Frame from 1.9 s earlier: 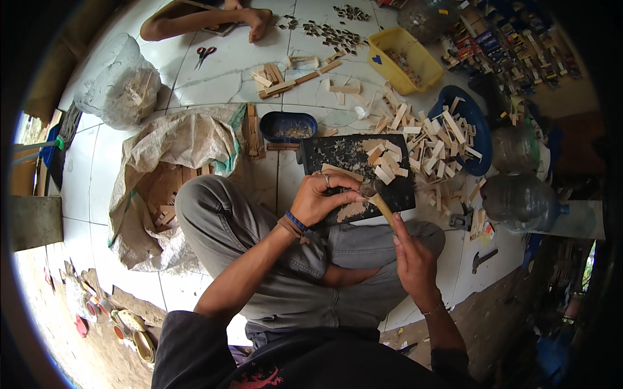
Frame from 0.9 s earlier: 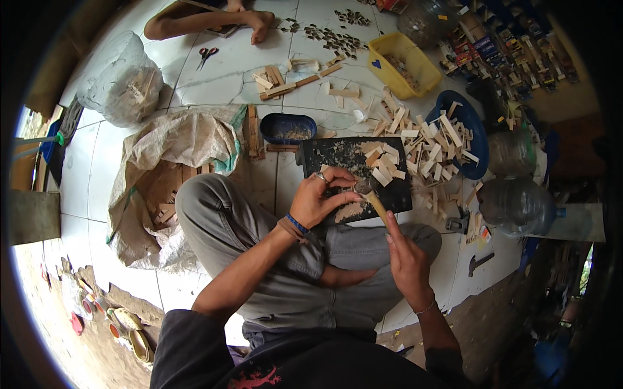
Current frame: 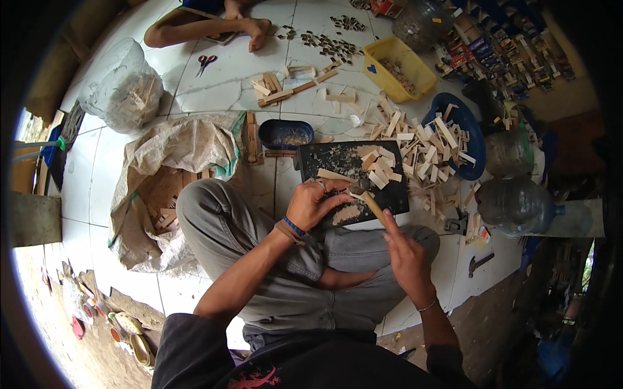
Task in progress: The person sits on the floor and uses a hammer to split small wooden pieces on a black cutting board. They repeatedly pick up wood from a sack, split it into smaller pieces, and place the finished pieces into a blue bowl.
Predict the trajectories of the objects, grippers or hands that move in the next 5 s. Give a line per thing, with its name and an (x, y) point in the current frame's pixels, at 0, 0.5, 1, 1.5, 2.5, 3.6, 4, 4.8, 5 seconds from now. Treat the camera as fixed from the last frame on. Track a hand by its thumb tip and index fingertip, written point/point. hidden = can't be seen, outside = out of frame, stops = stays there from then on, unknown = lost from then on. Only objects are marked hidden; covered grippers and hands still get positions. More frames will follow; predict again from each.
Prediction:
wooden-handled hammer: (376, 209) (381, 211) (379, 211) (383, 216) (390, 223) stops
small pale wooden piece: (359, 195) (362, 195) (360, 197) (324, 165) (366, 189) (346, 203) (344, 202) (352, 201) (352, 202)
left hand: (349, 199)/(346, 187) (349, 200)/(345, 189) (350, 204)/(346, 190) (322, 182)/(321, 162) (314, 201)/(318, 192) (323, 213)/(327, 196) (330, 214)/(330, 197) (337, 214)/(339, 197) (338, 215)/(338, 199)
right hand: (390, 237)/(396, 209) (388, 237)/(392, 210) (391, 233)/(395, 209) (382, 227)/(387, 213) (367, 193)/(369, 189) (346, 209)/(345, 199) (345, 203)/(338, 194) (350, 201)/(346, 191) (350, 201)/(346, 191)

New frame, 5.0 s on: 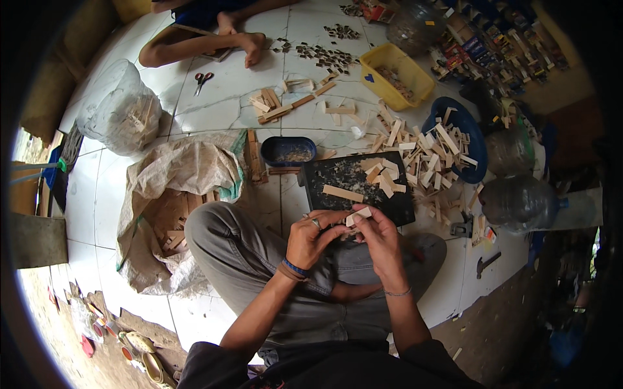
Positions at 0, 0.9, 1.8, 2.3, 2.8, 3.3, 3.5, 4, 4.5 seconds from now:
small pale wooden piece: (358, 217) (359, 218) (346, 214) (335, 207) (329, 203) (334, 204) (339, 207) (349, 211) (351, 211)
left hand: (346, 231)/(345, 215) (346, 233)/(344, 220) (343, 174)/(348, 164) (340, 169)/(347, 164) (326, 168)/(325, 164) (312, 190)/(309, 177) (306, 210)/(305, 204) (327, 224)/(325, 217) (330, 221)/(327, 217)
right hand: (356, 216)/(352, 206) (353, 219)/(352, 206) (339, 217)/(342, 203) (327, 211)/(330, 197) (322, 206)/(325, 191) (327, 207)/(330, 193) (331, 211)/(333, 197) (343, 213)/(344, 200) (345, 214)/(345, 200)

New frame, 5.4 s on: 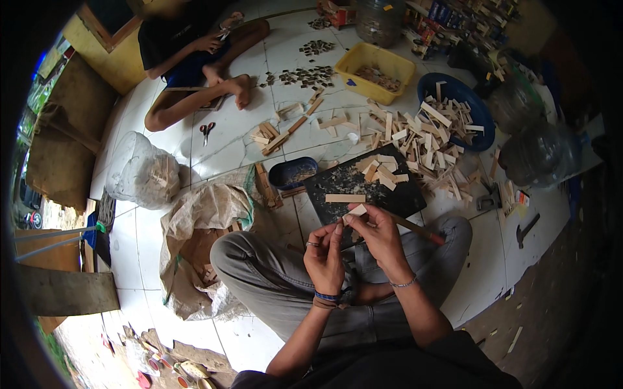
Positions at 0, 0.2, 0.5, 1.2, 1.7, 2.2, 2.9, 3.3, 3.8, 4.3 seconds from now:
wooden-handled hammer: (405, 224) (405, 224) (405, 224) (405, 224) (405, 224) (405, 224) (405, 224) (399, 221) (420, 194) (374, 228)
right hand: (349, 217)/(347, 208) (348, 216)/(347, 209) (348, 217)/(347, 208) (347, 216)/(345, 206) (347, 215)/(345, 206) (346, 216)/(345, 207) (354, 209)/(348, 203) (395, 228)/(407, 213) (426, 223)/(427, 211) (400, 253)/(389, 225)

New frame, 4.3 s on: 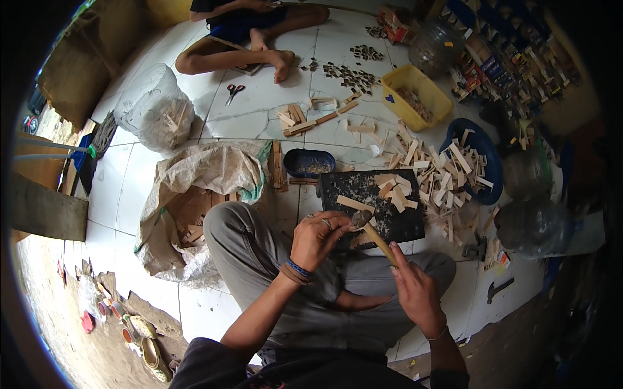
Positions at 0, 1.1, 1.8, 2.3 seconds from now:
wooden-handled hammer: (380, 242) (378, 243) (382, 202) (387, 203)
right hand: (394, 272)/(394, 244) (394, 273)/(393, 245) (367, 216)/(365, 227) (373, 215)/(371, 226)

